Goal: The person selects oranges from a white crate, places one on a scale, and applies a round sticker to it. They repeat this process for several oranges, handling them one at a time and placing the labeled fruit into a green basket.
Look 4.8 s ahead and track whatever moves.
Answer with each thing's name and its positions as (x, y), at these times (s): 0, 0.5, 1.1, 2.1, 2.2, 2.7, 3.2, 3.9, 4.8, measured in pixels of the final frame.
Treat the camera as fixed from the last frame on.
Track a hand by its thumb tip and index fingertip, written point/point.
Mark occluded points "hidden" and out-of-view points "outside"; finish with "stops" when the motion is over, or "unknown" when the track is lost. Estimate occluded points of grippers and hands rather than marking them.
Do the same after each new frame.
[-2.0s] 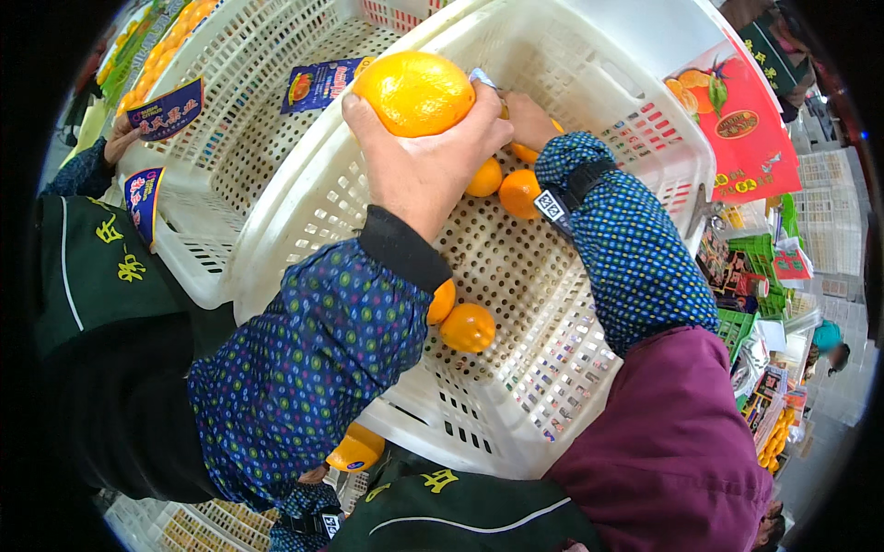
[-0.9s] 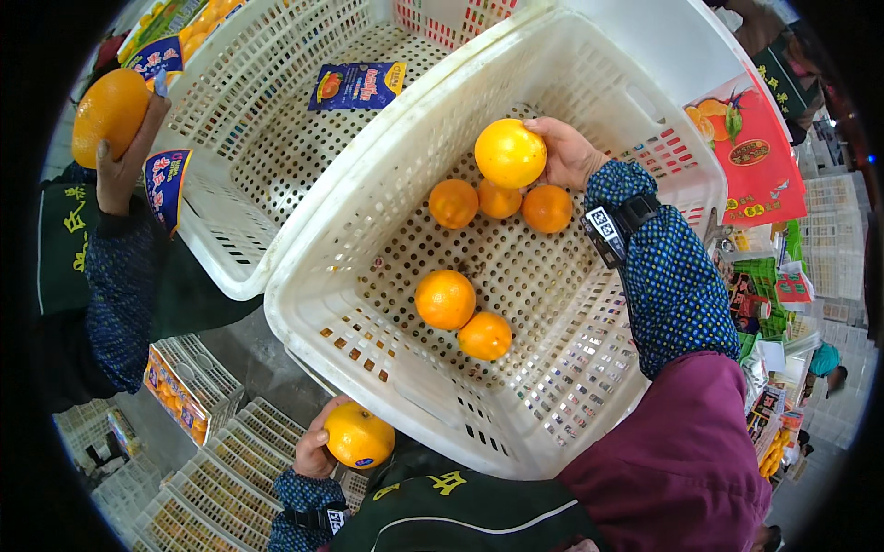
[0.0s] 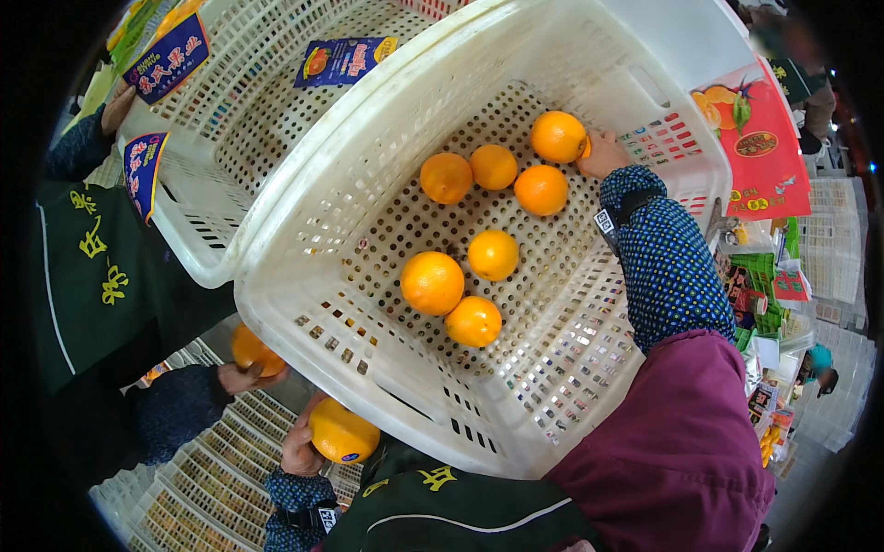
orange with blue sticker: (344, 431) (351, 429) (351, 424) (352, 406) (354, 408) (349, 403) (347, 398) (351, 373) (372, 361)
orange: (584, 148) (591, 176) (558, 211) (525, 332) (515, 355) (460, 320) (378, 239) stops
left hand: (308, 431)/(333, 392) (313, 428)/(336, 389) (311, 435)/(344, 390) (292, 430)/(321, 401) (291, 432)/(323, 404) (293, 415)/(321, 397) (298, 411)/(323, 394) (320, 391)/(336, 382) (319, 391)/(334, 386)
right hand: (583, 160)/(592, 134) (586, 184)/(599, 166) (563, 182)/(532, 189) (575, 381)/(469, 289) (572, 419)/(452, 317) (493, 344)/(441, 278) (457, 317)/(441, 291) (455, 351)/(447, 321) (483, 312)/(485, 278)

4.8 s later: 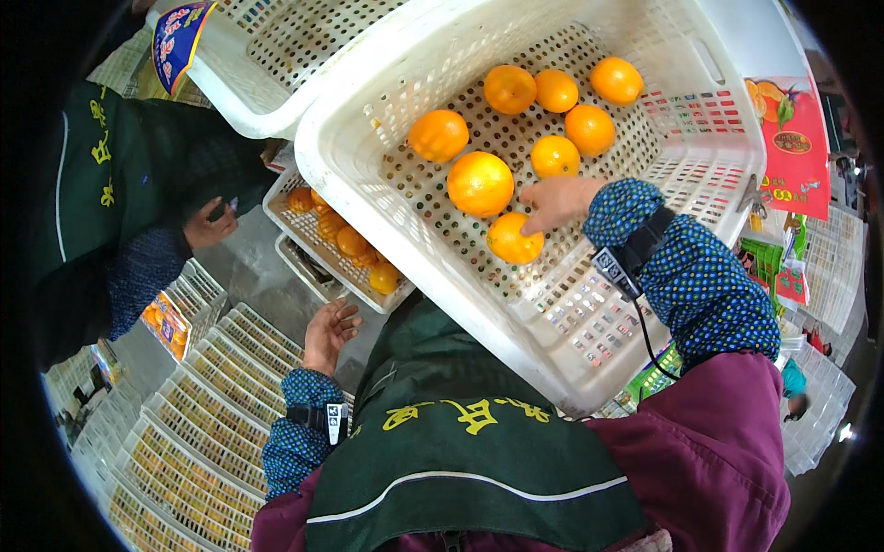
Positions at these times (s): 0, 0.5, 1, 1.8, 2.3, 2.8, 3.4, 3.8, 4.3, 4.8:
orange: (515, 239) (511, 239) (539, 217) (450, 450) (408, 401) (389, 390) (408, 369) (422, 353) (386, 352) (388, 343)
left hand: (331, 303)/(346, 300) (332, 302)/(347, 297) (346, 298)/(362, 287) (368, 382)/(395, 350) (378, 404)/(407, 352) (379, 385)/(400, 341) (389, 382)/(407, 344) (371, 368)/(390, 336) (365, 355)/(389, 306) (362, 309)/(400, 324)
right hand: (526, 229)/(527, 199) (503, 239)/(495, 226) (568, 138)/(506, 168) (496, 401)/(445, 375) (421, 378)/(419, 355) (420, 392)/(418, 347) (433, 364)/(420, 323) (464, 324)/(417, 326) (435, 312)/(392, 347) (426, 306)/(404, 307)

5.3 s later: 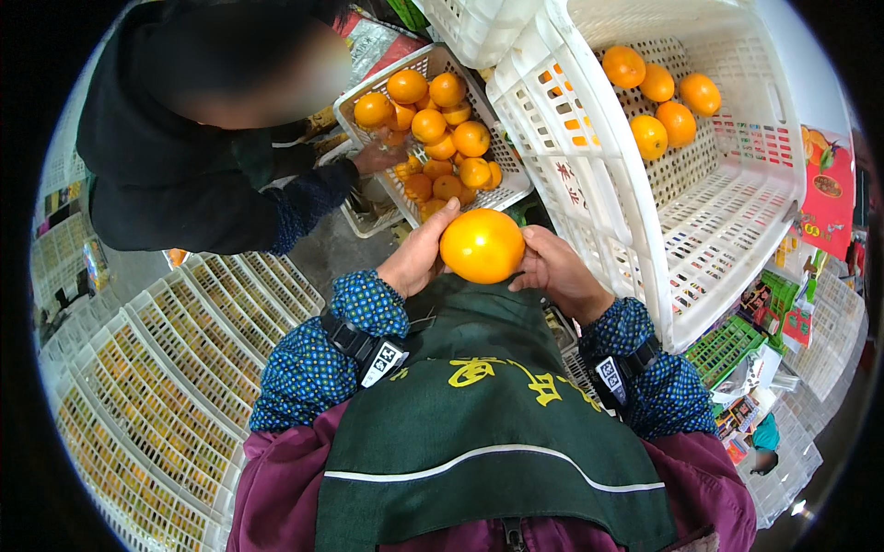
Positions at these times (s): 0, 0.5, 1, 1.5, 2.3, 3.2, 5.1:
orange: (482, 246) (483, 252) (489, 237) (486, 232) (464, 221) (458, 218) (439, 211)
left hand: (451, 197)/(481, 224) (431, 179)/(497, 195) (443, 183)/(491, 185) (447, 212)/(489, 181) (444, 187)/(470, 184) (432, 172)/(473, 179) (384, 203)/(395, 206)
right hand: (529, 226)/(502, 236) (520, 236)/(492, 242) (522, 242)/(486, 263) (514, 244)/(496, 230) (516, 243)/(504, 219) (626, 342)/(597, 292) (612, 74)/(623, 47)

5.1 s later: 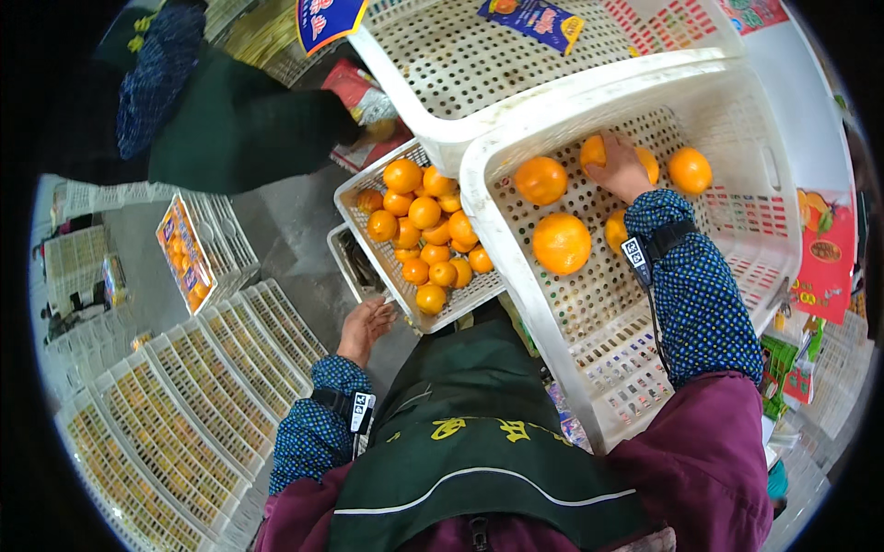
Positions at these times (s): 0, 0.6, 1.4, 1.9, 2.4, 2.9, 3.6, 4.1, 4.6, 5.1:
orange: (540, 181) (540, 181) (540, 181) (538, 178) (569, 180) (627, 268) (444, 351) (429, 323) (401, 244) (401, 244)
orange: (597, 153) (637, 199) (440, 329) (417, 253) (417, 253) hidden hidden hidden hidden hidden
large orange: (561, 243) (561, 243) (561, 243) (561, 243) (561, 243) (561, 243) (561, 243) (561, 243) (558, 241) (635, 261)
left hand: (373, 299)/(386, 299) (391, 281)/(412, 273) (381, 326)/(451, 278) (383, 275)/(404, 274) (382, 280)/(404, 274) (408, 278)/(441, 270) (397, 373)/(452, 284) (387, 323)/(443, 260) (389, 273)/(397, 261) (396, 271)/(417, 259)
right hand: (592, 164)/(606, 130) (636, 213)/(633, 160) (593, 222)/(591, 174) (536, 192)/(556, 154) (576, 165)/(565, 165) (691, 227)/(607, 214) (588, 237)/(584, 206) (560, 250)/(568, 205) (554, 228)/(558, 209) (688, 208)/(647, 197)

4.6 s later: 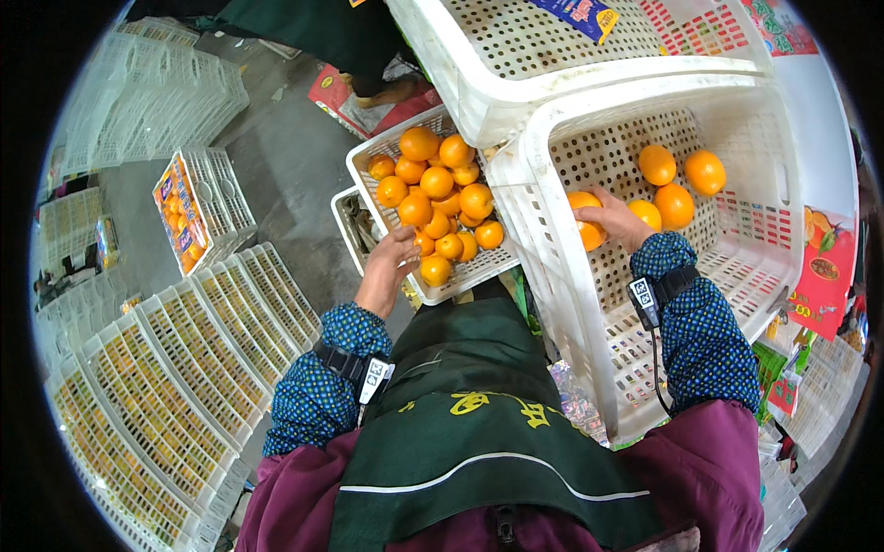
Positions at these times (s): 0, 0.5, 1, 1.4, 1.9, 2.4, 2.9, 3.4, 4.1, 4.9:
yellowish orange: (644, 217) (644, 217) (644, 217) (644, 217) (644, 217) (634, 221) (624, 242) (648, 255) (665, 347) (500, 429)
large orange: (586, 221) (678, 243) (545, 524) (454, 363) (446, 334) (458, 332) (461, 330) (461, 336) (436, 356) (422, 359)
left hand: (406, 238)/(412, 227) (419, 235)/(438, 225) (450, 301)/(506, 274) (417, 294)/(465, 282) (424, 305)/(448, 293) (433, 311)/(454, 300) (432, 308)/(453, 299) (432, 312)/(455, 303) (418, 329)/(441, 317) (409, 332)/(433, 320)
right hand: (575, 209)/(577, 192) (713, 204)/(677, 189) (619, 324)/(587, 238) (648, 258)/(636, 218) (657, 231)/(665, 211) (625, 228)/(644, 202) (627, 234)/(616, 222) (683, 215)/(633, 217) (738, 313)/(635, 274) (546, 439)/(500, 370)

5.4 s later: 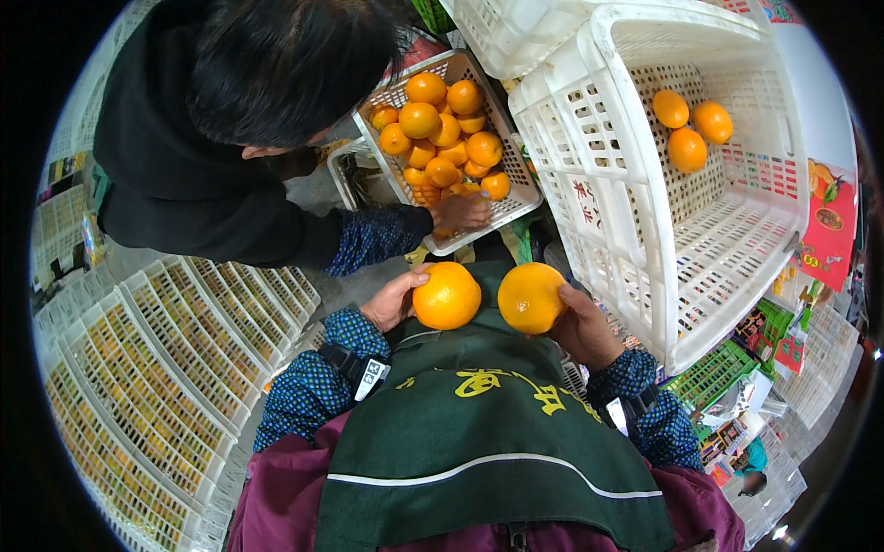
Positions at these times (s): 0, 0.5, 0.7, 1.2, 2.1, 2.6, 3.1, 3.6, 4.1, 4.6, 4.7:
yellowish orange: (532, 298) (530, 299) (531, 298) (532, 298) (531, 290) (526, 281) (525, 278) (524, 273) (522, 269) stops
right hand: (563, 284)/(528, 278) (557, 285)/(525, 279) (558, 284)/(526, 278) (557, 284)/(527, 275) (558, 276)/(524, 268) (552, 271)/(521, 262) (551, 266)/(520, 261) (549, 261)/(518, 258) stops

